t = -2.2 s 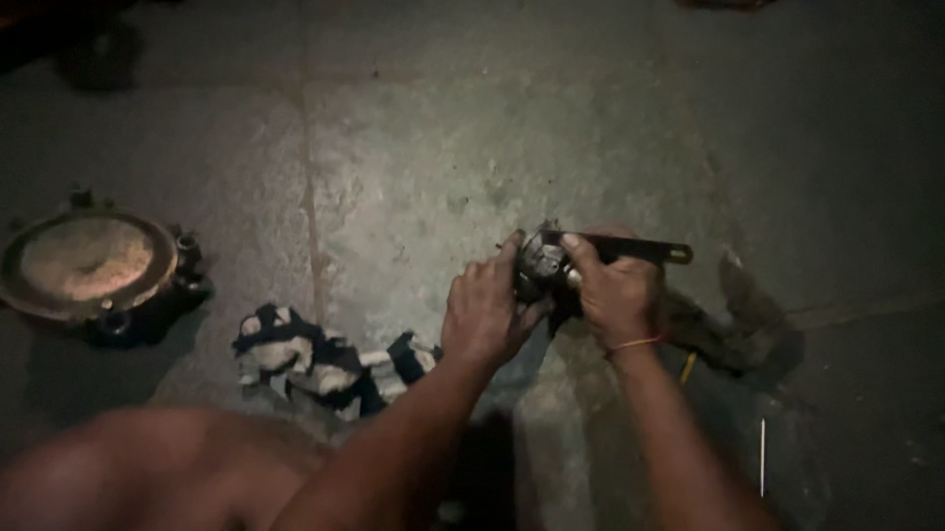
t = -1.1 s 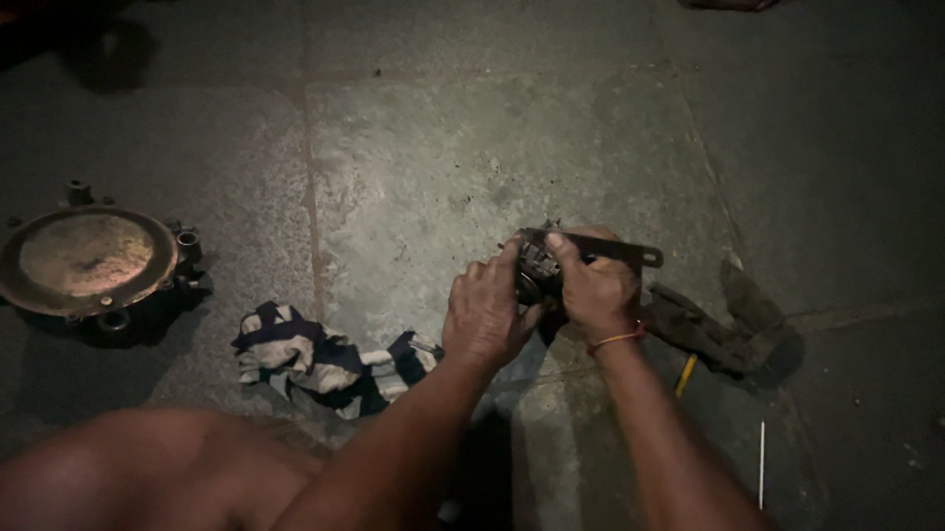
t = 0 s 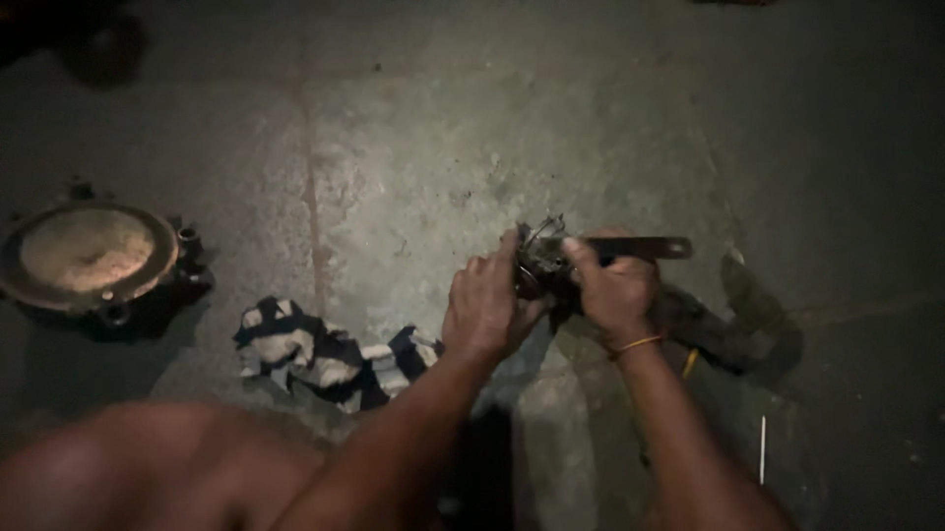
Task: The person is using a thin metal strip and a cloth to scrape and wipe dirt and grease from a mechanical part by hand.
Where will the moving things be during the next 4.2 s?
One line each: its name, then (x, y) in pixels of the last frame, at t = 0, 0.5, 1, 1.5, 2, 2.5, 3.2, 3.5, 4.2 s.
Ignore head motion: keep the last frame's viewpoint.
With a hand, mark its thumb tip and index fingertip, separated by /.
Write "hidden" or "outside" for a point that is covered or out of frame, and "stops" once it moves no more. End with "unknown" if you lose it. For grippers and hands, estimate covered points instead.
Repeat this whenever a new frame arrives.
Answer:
thin flat metal strip: (623, 248) (644, 187) (672, 244) (672, 256) (654, 233) (648, 217) (610, 212) (661, 226) (616, 223)
small greasy metal mechanical part: (542, 263) (554, 248) (575, 262) (574, 259) (576, 255) (574, 246) (560, 251) (573, 258) (558, 250)
left hand: (542, 309)/(509, 227) (545, 258)/(519, 235) (567, 236)/(552, 228) (559, 231)/(550, 215) (558, 237)/(555, 216) (562, 244)/(559, 218) (560, 251)/(554, 231) (563, 250)/(557, 225) (559, 251)/(550, 235)
right hand: (570, 239)/(578, 247) (592, 204)/(614, 225) (632, 241)/(635, 253) (628, 242)/(633, 244) (617, 228)/(623, 232) (600, 225)/(620, 231) (574, 223)/(587, 224) (611, 227)/(626, 227) (581, 234)/(603, 241)

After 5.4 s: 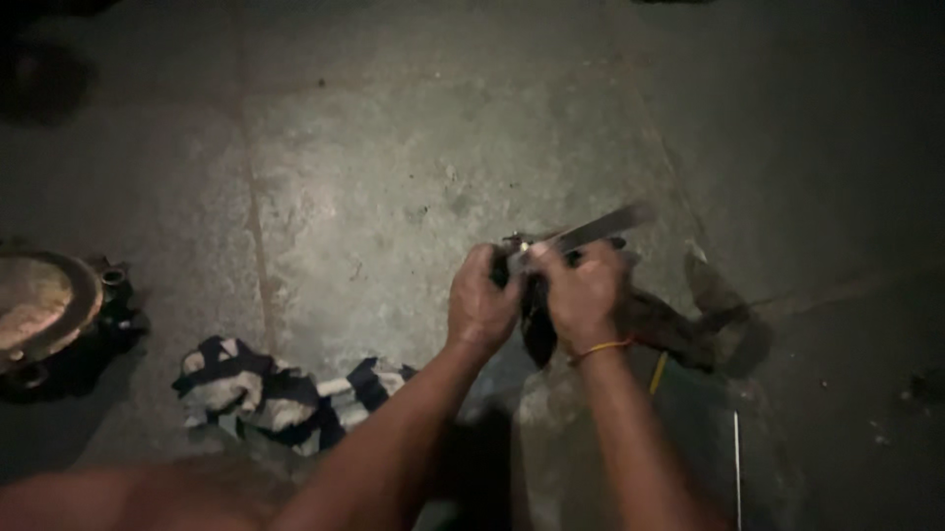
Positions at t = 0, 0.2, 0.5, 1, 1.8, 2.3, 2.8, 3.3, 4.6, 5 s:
thin flat metal strip: (585, 233) (606, 236) (646, 243) (637, 236) (588, 313) (596, 309) (600, 311) (673, 318) (614, 232) (608, 248)
small greasy metal mechanical part: (521, 260) (534, 268) (544, 271) (545, 270) (547, 268) (564, 287) (556, 287) (556, 285) (542, 260) (541, 267)
left hand: (524, 268)/(506, 255) (522, 264)/(506, 258) (523, 271)/(506, 259) (524, 268)/(508, 258) (525, 271)/(504, 263) (551, 328)/(518, 306) (533, 291)/(526, 299) (556, 298)/(549, 302) (530, 277)/(547, 283) (532, 281)/(544, 286)
right hand: (536, 246)/(561, 240) (566, 233)/(580, 233) (603, 239)/(618, 236) (587, 242)/(603, 241) (547, 328)/(561, 336) (567, 326)/(586, 315) (569, 330)/(584, 324) (645, 320)/(667, 309) (569, 262)/(590, 252) (563, 275)/(578, 265)

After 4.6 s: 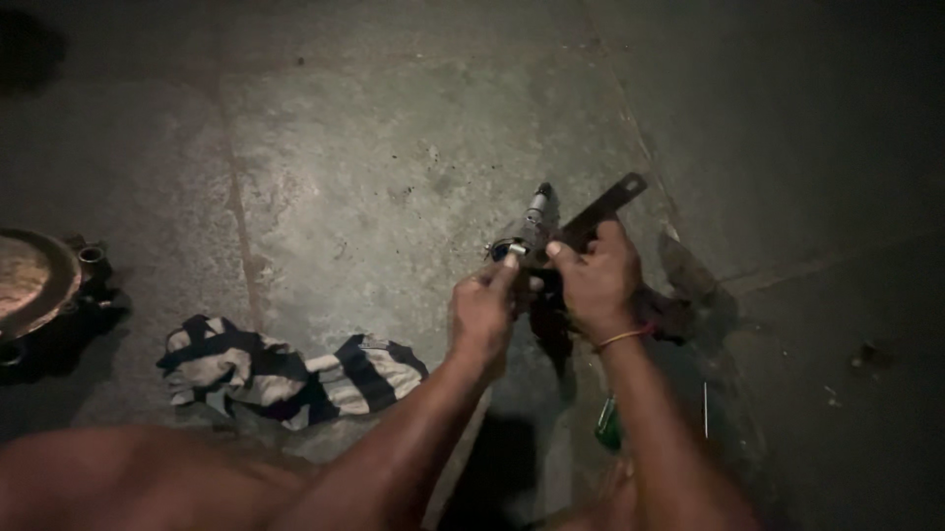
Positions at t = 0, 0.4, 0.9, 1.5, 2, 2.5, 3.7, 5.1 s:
thin flat metal strip: (594, 215) (588, 231) (596, 224) (595, 216) (633, 223) (594, 270) (612, 184) (594, 161)
left hand: (514, 260)/(531, 266) (516, 264)/(528, 269) (517, 260)/(531, 269) (517, 266)/(532, 264) (497, 258)/(514, 271) (489, 240)/(487, 228) (532, 282)/(479, 214) (518, 292)/(540, 239)
right hand: (551, 244)/(571, 235) (546, 257)/(560, 247) (554, 239)/(564, 235) (556, 234)/(569, 229) (581, 243)/(595, 233) (549, 271)/(550, 277) (580, 213)/(598, 210) (566, 195)/(586, 193)

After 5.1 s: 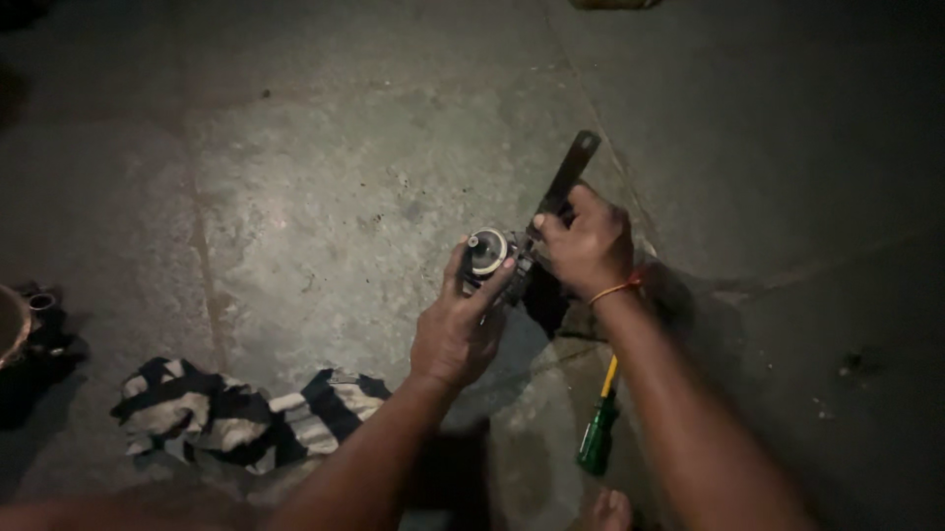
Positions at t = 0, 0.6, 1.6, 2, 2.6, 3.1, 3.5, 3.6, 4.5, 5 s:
thin flat metal strip: (563, 183) (574, 185) (569, 171) (544, 175) (596, 248) (507, 384) stops
dirty brown cloth: (588, 319) (588, 319) (588, 319) (588, 319) (588, 319) (604, 303) (604, 282) (550, 272) (519, 207) (589, 233)
left hand: (497, 318)/(516, 262) (493, 315)/(512, 263) (493, 316)/(511, 262) (493, 313)/(510, 261) (493, 312)/(507, 256) (494, 310)/(495, 242) (500, 306)/(459, 226) (499, 307)/(457, 232) (496, 303)/(450, 226) (490, 305)/(445, 228)
right hand: (540, 215)/(561, 212) (538, 222)/(555, 212) (532, 209)/(557, 215) (526, 224)/(546, 219) (577, 260)/(573, 261) (587, 304)/(617, 290) (611, 260)/(632, 246) (553, 257)/(567, 236) (527, 210)/(548, 201) (620, 198)/(598, 196)

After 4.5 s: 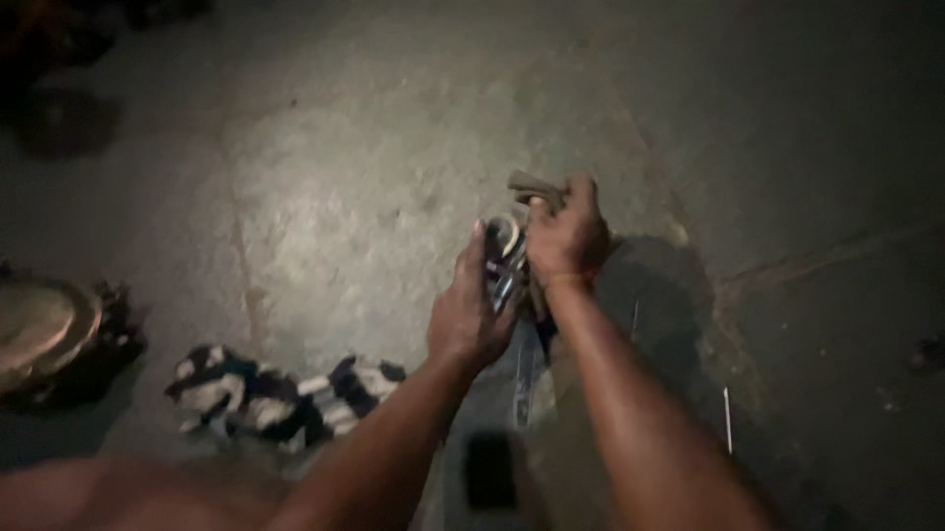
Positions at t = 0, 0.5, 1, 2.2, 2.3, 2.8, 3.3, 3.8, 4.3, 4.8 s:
dirty brown cloth: (537, 199) (607, 221) (519, 212) (631, 261) (642, 236) (526, 226) (549, 251) (531, 217) (593, 226) (526, 207)
right hand: (550, 203)/(572, 194) (644, 186)/(622, 186) (524, 220)/(540, 200) (680, 244)/(692, 243) (677, 211)/(678, 195) (559, 227)/(549, 209) (545, 218)/(543, 211) (546, 198)/(549, 191) (595, 192)/(590, 182) (545, 206)/(554, 202)

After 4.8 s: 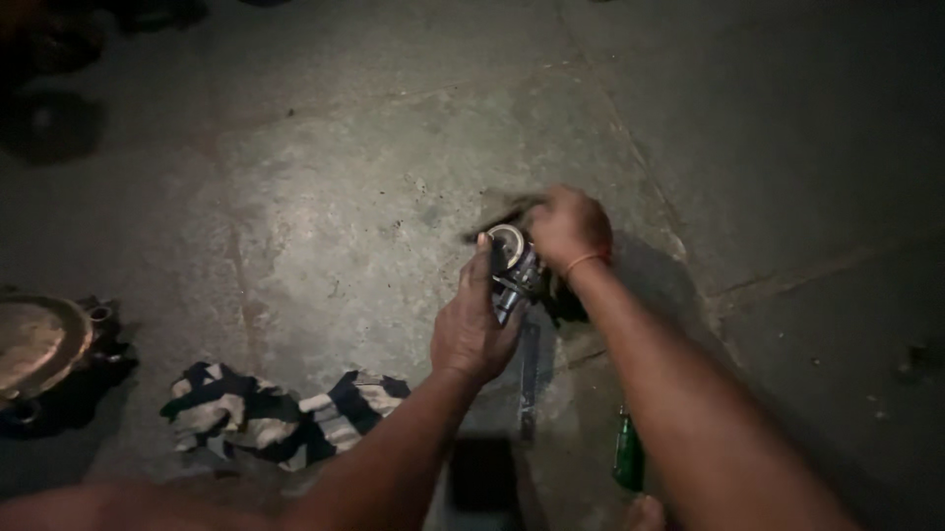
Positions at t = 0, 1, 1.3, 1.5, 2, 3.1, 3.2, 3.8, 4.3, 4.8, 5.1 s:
small greasy metal mechanical part: (514, 265) (502, 271) (507, 258) (525, 262) hidden (505, 287) (502, 292) (528, 271) (513, 254) (514, 264) (515, 263)
dirty brown cloth: (523, 214) (547, 252) (541, 278) (611, 226) (477, 246) (537, 250) (534, 252) (778, 289) (560, 238) (549, 265) (551, 236)
left hand: (520, 309)/(478, 233) (504, 307)/(484, 239) (521, 313)/(478, 232) (520, 313)/(472, 238) (518, 306)/(491, 248) (517, 305)/(486, 238) (511, 298)/(483, 238) (530, 317)/(486, 241) (517, 294)/(491, 239) (534, 313)/(486, 234) (526, 306)/(483, 240)
right hand: (540, 213)/(549, 209) (509, 320)/(510, 277) (523, 325)/(531, 308) (632, 230)/(664, 208) (488, 257)/(502, 214) (520, 290)/(532, 261) (514, 305)/(519, 275) (861, 251)/(816, 222) (478, 314)/(535, 254) (543, 316)/(554, 309) (521, 280)/(566, 245)

